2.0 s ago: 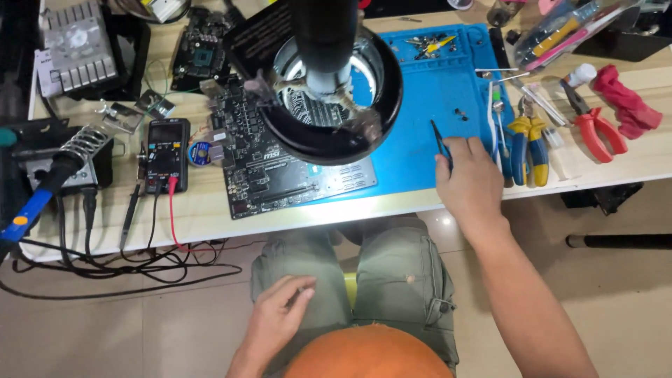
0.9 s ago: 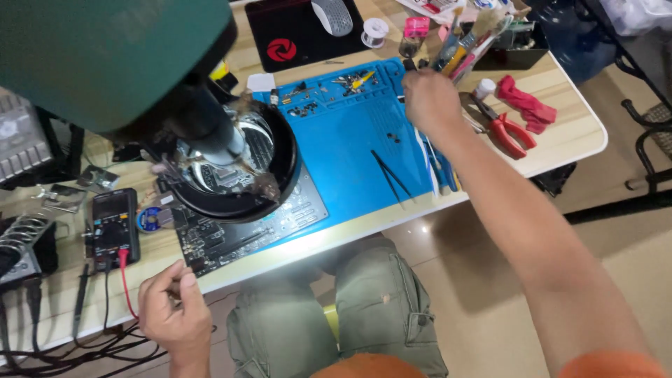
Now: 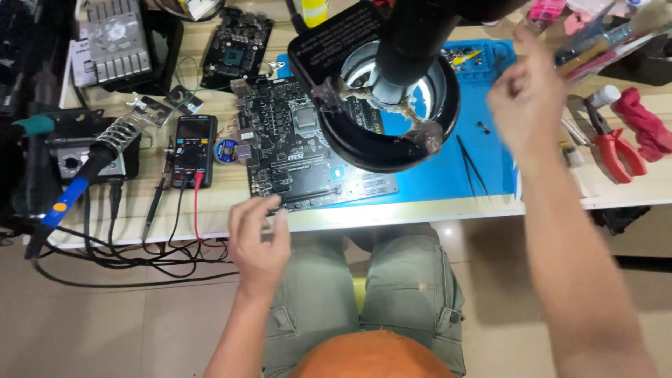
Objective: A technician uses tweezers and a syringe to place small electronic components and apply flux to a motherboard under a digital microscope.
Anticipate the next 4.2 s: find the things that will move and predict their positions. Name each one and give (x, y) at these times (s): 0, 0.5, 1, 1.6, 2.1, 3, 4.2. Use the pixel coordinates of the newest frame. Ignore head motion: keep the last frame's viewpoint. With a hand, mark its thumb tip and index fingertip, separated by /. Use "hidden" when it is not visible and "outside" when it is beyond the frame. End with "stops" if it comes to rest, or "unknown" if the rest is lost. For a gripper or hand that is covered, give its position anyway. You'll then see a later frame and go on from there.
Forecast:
long dark grey metal strip: (442, 159) (391, 224) (375, 178) (377, 161) (381, 162) hidden (362, 154)
left hand: (279, 212)/(276, 199) (379, 238)/(377, 220) (362, 179)/(357, 175) (356, 153)/(354, 148) (353, 153)/(347, 148) (351, 128)/(343, 127) (335, 146)/(333, 150)
right hand: (498, 89)/(514, 29) (394, 231)/(403, 194) (392, 190)/(391, 169) (397, 170)/(403, 168) (404, 173)/(413, 168) (402, 150)/(406, 141) (385, 161)/(392, 166)

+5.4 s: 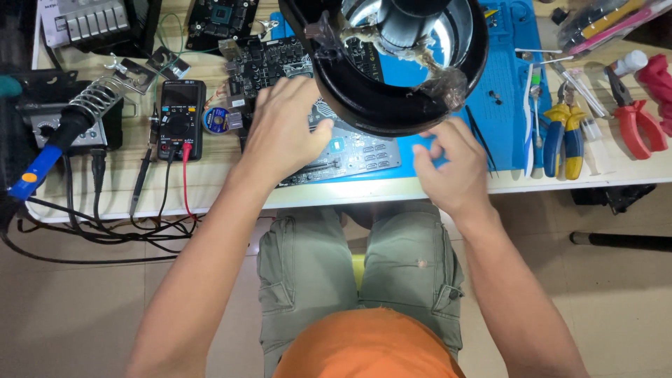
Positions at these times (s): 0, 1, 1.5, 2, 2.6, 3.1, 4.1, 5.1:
small dark square metal piece: (559, 16) (559, 16) (559, 16) (559, 16) hidden hidden hidden (482, 76)
right hand: (420, 146)/(425, 144) (390, 264)/(385, 259) (403, 257)/(396, 254) (536, 149)/(529, 141) (542, 15)/outside (562, 34)/(556, 13) (561, 27)/(562, 11) (490, 75)/(486, 65)

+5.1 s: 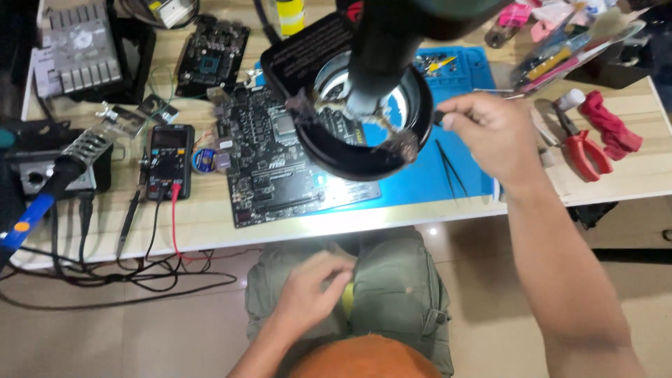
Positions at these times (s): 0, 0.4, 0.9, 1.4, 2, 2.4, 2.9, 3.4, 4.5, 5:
black tweezers: (449, 168) (449, 168) (449, 168) (449, 168) (449, 168) (449, 168) (447, 165) (471, 145) (504, 112) (429, 141)
small dark square metal piece: (439, 118) (371, 184) (358, 220) (351, 190) (348, 185) (347, 186) hidden hidden hidden hidden
tiny black chip: (457, 128) (457, 128) (457, 128) (457, 128) (457, 128) (457, 128) (457, 128) (457, 128) (457, 128) (440, 145)
left hand: (346, 272)/(351, 270) (360, 198)/(358, 185) (350, 220)/(348, 216) (326, 207)/(329, 198) (330, 203)/(334, 191) (323, 200)/(327, 186) (331, 294)/(336, 284) (320, 294)/(324, 285) (323, 289)/(326, 285) (324, 288)/(328, 281)
right hand: (446, 116)/(442, 107) (383, 182)/(380, 180) (365, 222)/(364, 226) (362, 193)/(364, 191) (361, 190)/(363, 184) (359, 194)/(361, 186) (438, 187)/(455, 164) (469, 166)/(471, 162) (494, 117)/(498, 113) (414, 151)/(415, 145)

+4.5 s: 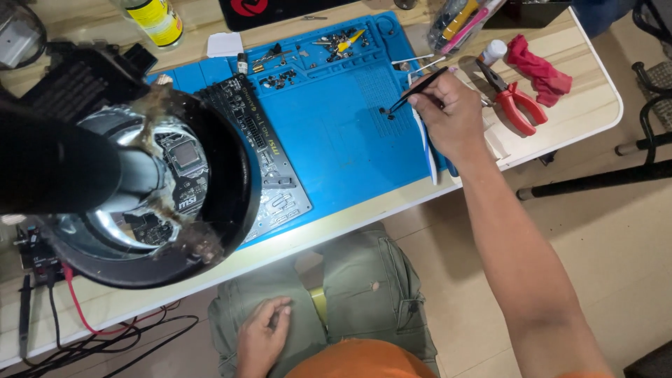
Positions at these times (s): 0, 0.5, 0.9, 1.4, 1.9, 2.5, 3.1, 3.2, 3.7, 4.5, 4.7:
black tweezers: (418, 88) (335, 146) (359, 162) (361, 166) (366, 166) hidden hidden hidden (337, 209) (312, 216) (313, 203)
tiny black chip: (382, 110) (368, 133) (356, 151) (342, 174) (343, 181) hidden hidden hidden (352, 199) (329, 192) (307, 194)
left hand: (285, 309)/(290, 302) (285, 309)/(289, 299) (283, 312)/(288, 301) (283, 312)/(287, 302) (283, 312)/(288, 302) (281, 314)/(286, 303) (280, 314)/(285, 304) (280, 315)/(284, 304) (279, 316)/(285, 304) (275, 327)/(279, 321) (284, 318)/(285, 312)
right hand: (410, 95)/(412, 90) (327, 157)/(326, 149) (353, 168)/(349, 163) (372, 165)/(366, 166) (372, 167)/(372, 165) (273, 186)/(267, 180) (268, 186)/(263, 166) (275, 185)/(275, 170) (350, 202)/(348, 204) (327, 209)/(323, 206) (325, 196)/(322, 194)

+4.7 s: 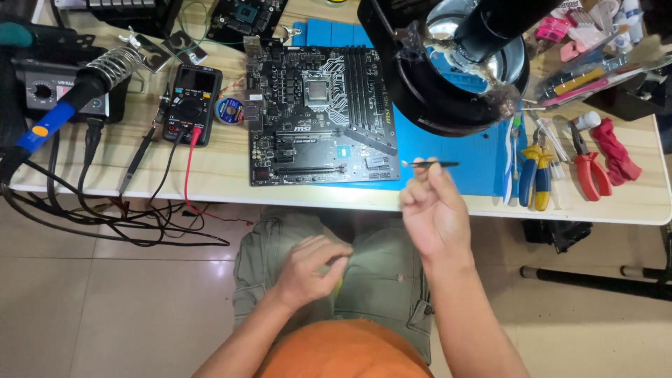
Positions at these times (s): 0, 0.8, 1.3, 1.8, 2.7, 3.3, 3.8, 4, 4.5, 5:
black tweezers: (433, 164) (404, 137) (400, 139) hidden hidden hidden hidden hidden hidden hidden
left hand: (347, 257)/(351, 252) (388, 218)/(397, 182) (390, 219)/(399, 183) (395, 221)/(402, 185) stops
right hand: (435, 166)/(432, 164) (390, 141)/(393, 135) (387, 142)/(391, 144) (397, 151)/(401, 158) stops

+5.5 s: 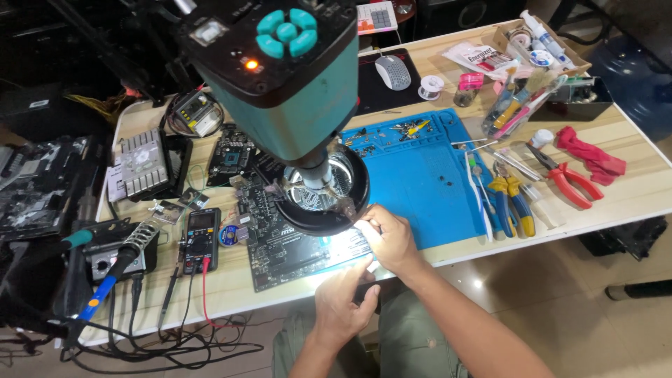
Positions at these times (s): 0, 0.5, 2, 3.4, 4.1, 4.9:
left hand: (375, 285)/(371, 259) (431, 296)/(427, 238) (370, 279)/(367, 256) stops
right hand: (363, 223)/(365, 228) (452, 212)/(452, 202) (361, 218)/(365, 222) stops

